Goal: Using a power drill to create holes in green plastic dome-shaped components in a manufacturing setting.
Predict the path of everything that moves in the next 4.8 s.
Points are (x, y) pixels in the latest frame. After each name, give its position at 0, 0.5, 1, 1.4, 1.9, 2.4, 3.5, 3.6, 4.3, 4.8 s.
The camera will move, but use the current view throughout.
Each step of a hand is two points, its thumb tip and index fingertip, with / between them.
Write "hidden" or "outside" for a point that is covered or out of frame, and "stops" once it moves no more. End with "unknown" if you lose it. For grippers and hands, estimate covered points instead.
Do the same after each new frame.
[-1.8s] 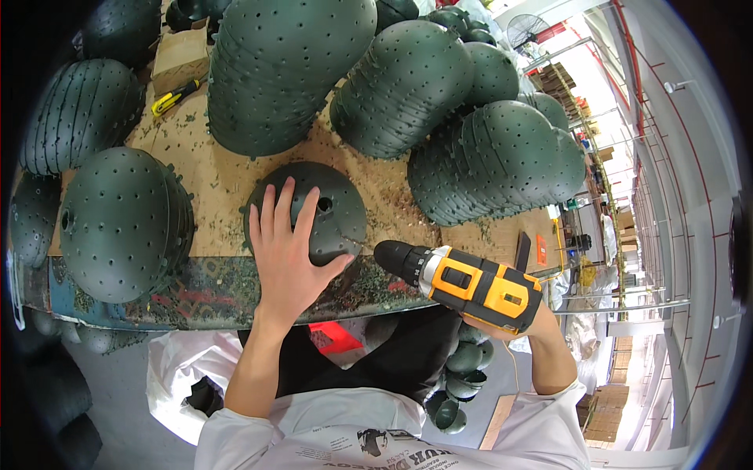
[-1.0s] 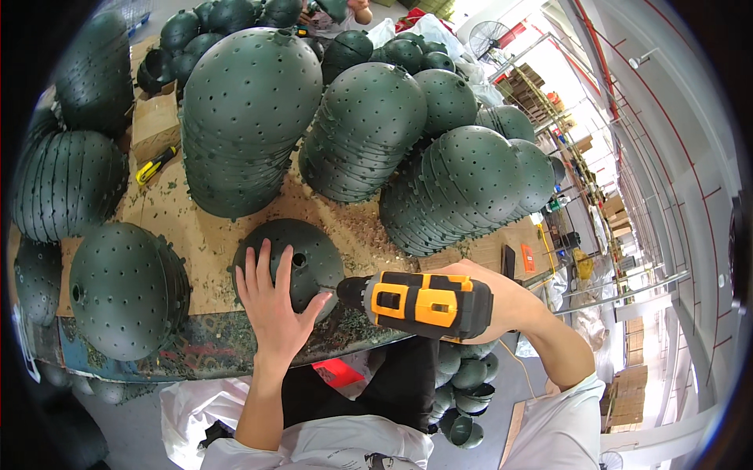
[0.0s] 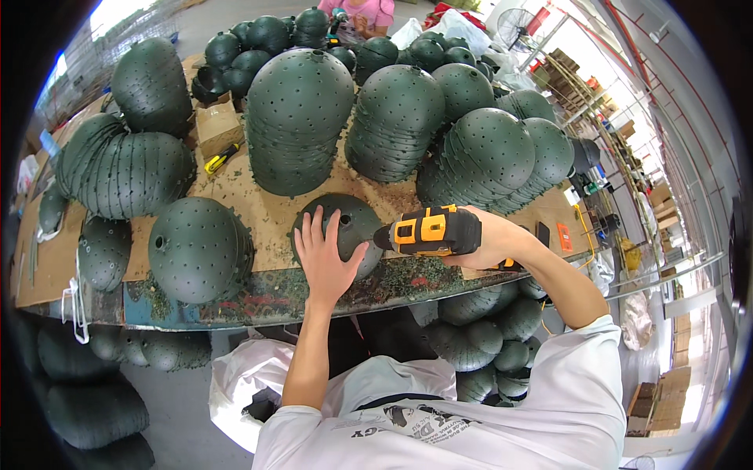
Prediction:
yellow and black cordless drill: (429, 233) (424, 229) (423, 230) (431, 238) (439, 241) (443, 237) (458, 237) (458, 237) (428, 241) (418, 237)
left hand: (364, 243)/(337, 211) (359, 244)/(333, 211) (358, 245)/(332, 211) (363, 251)/(334, 213) (365, 253)/(336, 214) (364, 251)/(335, 212) (370, 256)/(339, 211) (370, 255)/(339, 210) (365, 259)/(335, 212) (363, 258)/(335, 213)
right hand: (445, 260)/(433, 242) (445, 255)/(440, 235) (445, 251)/(443, 236) (452, 257)/(444, 242) (459, 264)/(452, 244) (460, 266)/(443, 243) (479, 267)/(457, 240) (479, 267)/(457, 239) (452, 261)/(444, 240) (450, 254)/(444, 241)

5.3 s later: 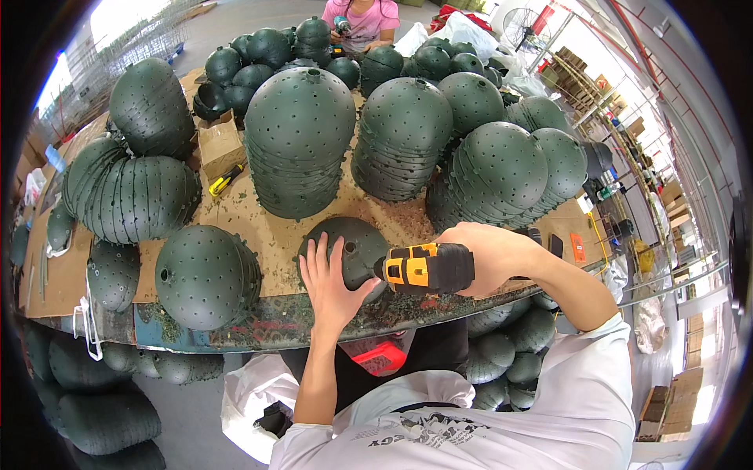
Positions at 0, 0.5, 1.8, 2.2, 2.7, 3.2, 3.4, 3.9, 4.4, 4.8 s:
yellow and black cordless drill: (424, 268) (426, 267) (431, 268) (428, 268) (427, 269) (429, 269) (430, 271) (433, 270) (438, 267) (461, 271)
right hand: (456, 289)/(451, 274) (461, 289)/(455, 270) (454, 295)/(454, 273) (451, 301)/(453, 276) (449, 296)/(450, 275) (450, 299)/(452, 279) (450, 298)/(453, 280) (447, 301)/(450, 279) (454, 297)/(447, 273) (475, 302)/(456, 276)

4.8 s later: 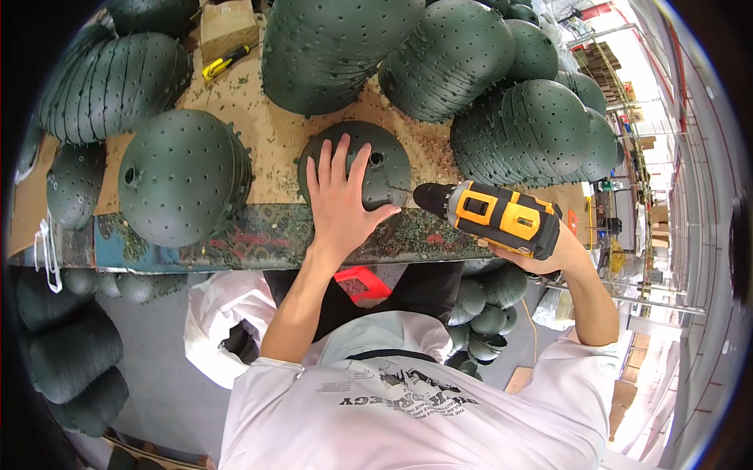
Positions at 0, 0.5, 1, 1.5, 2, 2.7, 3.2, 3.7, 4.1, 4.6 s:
yellow and black cordless drill: (494, 217) (497, 225) (481, 229) (455, 226) (460, 229) (512, 262) (470, 275) (436, 298) (421, 297) (418, 294)
green perforated plastic dome: (354, 173) (353, 174) (353, 175) (358, 181) (361, 179) (362, 179) (369, 179) (365, 179) stops
right hand: (499, 254)/(489, 222) (499, 257)/(488, 238) (484, 262)/(481, 222) (465, 258)/(457, 218) (465, 254)/(466, 225) (500, 287)/(502, 274) (450, 291)/(452, 284) (415, 308)/(419, 291) (407, 305)/(407, 296) (403, 303)/(403, 293)

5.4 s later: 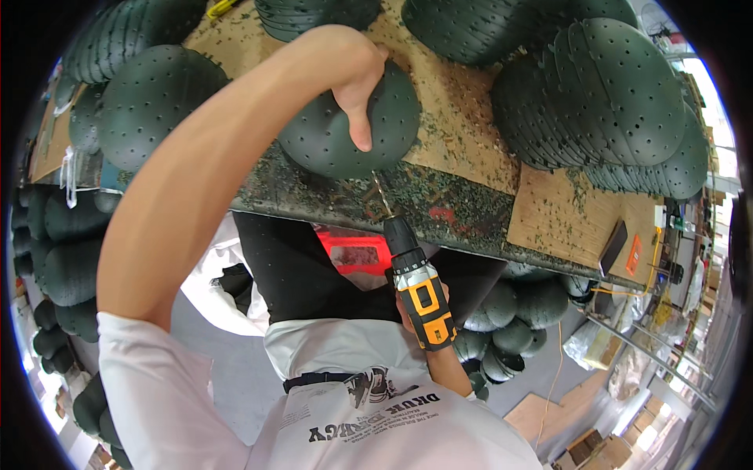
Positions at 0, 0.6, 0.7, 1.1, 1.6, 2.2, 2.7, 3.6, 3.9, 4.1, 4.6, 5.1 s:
yellow and black cordless drill: (420, 294) (421, 299) (420, 300) (414, 305) (398, 257) (501, 289) (524, 204) (519, 203) (522, 206) (523, 211) (522, 212) (531, 220)
left hand: (353, 150)/(373, 46) (360, 149)/(378, 57) (359, 146)/(380, 53) (351, 147)/(377, 55) (356, 143)/(380, 51) (358, 143)/(371, 51) (378, 176)/(397, 162) (371, 192)/(385, 184) (359, 156)/(362, 152) (301, 124)/(299, 121) (247, 83)/(251, 71) (271, 171)/(279, 167)
right hand: (399, 293)/(400, 285) (398, 295)/(405, 283) (399, 295)/(404, 285) (393, 293)/(405, 287) (383, 259)/(398, 243) (469, 281)/(477, 272) (493, 201)/(500, 193) (489, 204)/(503, 196) (491, 205)/(503, 196) (490, 206)/(502, 196) (492, 206)/(501, 196) (501, 207)/(504, 203)

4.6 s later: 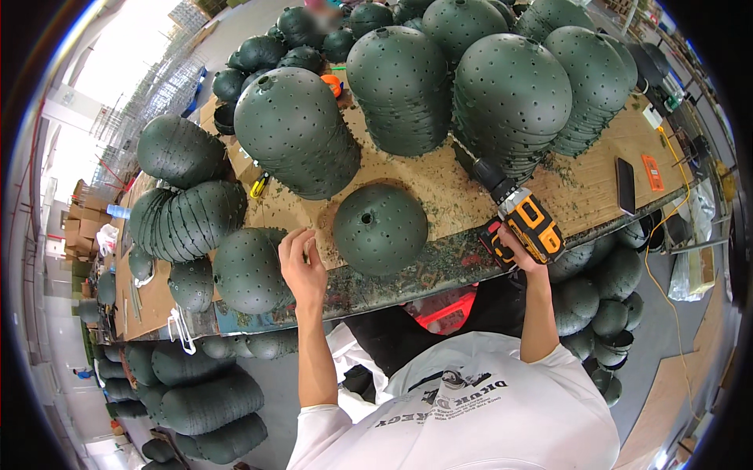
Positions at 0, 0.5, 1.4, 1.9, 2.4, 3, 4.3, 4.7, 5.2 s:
green perforated plastic dome: (380, 229) (380, 229) (380, 229) (379, 227) (378, 229) (352, 214) (374, 224) (368, 224) (365, 227)
left hand: (310, 240)/(309, 233) (350, 284)/(354, 280) (384, 284)/(386, 277) (378, 280)/(382, 275) (374, 283)/(377, 278) (347, 247)/(347, 240) (342, 256)/(347, 240) (331, 251)/(337, 238) (324, 251)/(331, 240)

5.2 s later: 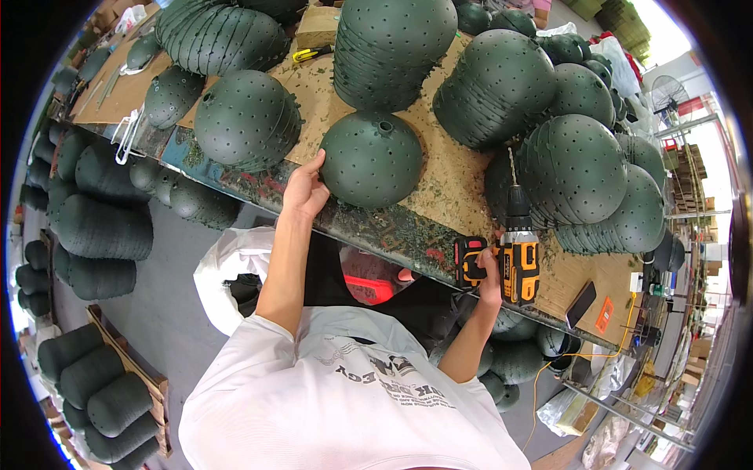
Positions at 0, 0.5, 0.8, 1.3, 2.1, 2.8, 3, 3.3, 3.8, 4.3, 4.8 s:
green perforated plastic dome: (371, 159) (371, 162) (375, 163) (377, 166) (384, 166) (387, 166) (382, 169) (382, 170) (333, 147) (321, 158) (332, 153)
left hand: (320, 149)/(332, 146) (320, 154)/(331, 150) (326, 159)/(336, 153) (333, 166)/(337, 154) (342, 172)/(345, 155) (347, 176)/(348, 164) (342, 181)/(344, 169) (341, 181)/(341, 170) (263, 196)/(268, 162) (260, 214)/(266, 173) (272, 204)/(283, 171)
right hand: (487, 251)/(493, 237) (486, 251)/(489, 246) (486, 251)/(495, 235) (485, 251)/(486, 253) (479, 250)/(483, 247) (484, 282)/(504, 270) (491, 303)/(529, 279) (539, 306)/(567, 277) (395, 132)/(406, 105) (380, 139)/(386, 110) (390, 127)/(394, 103)

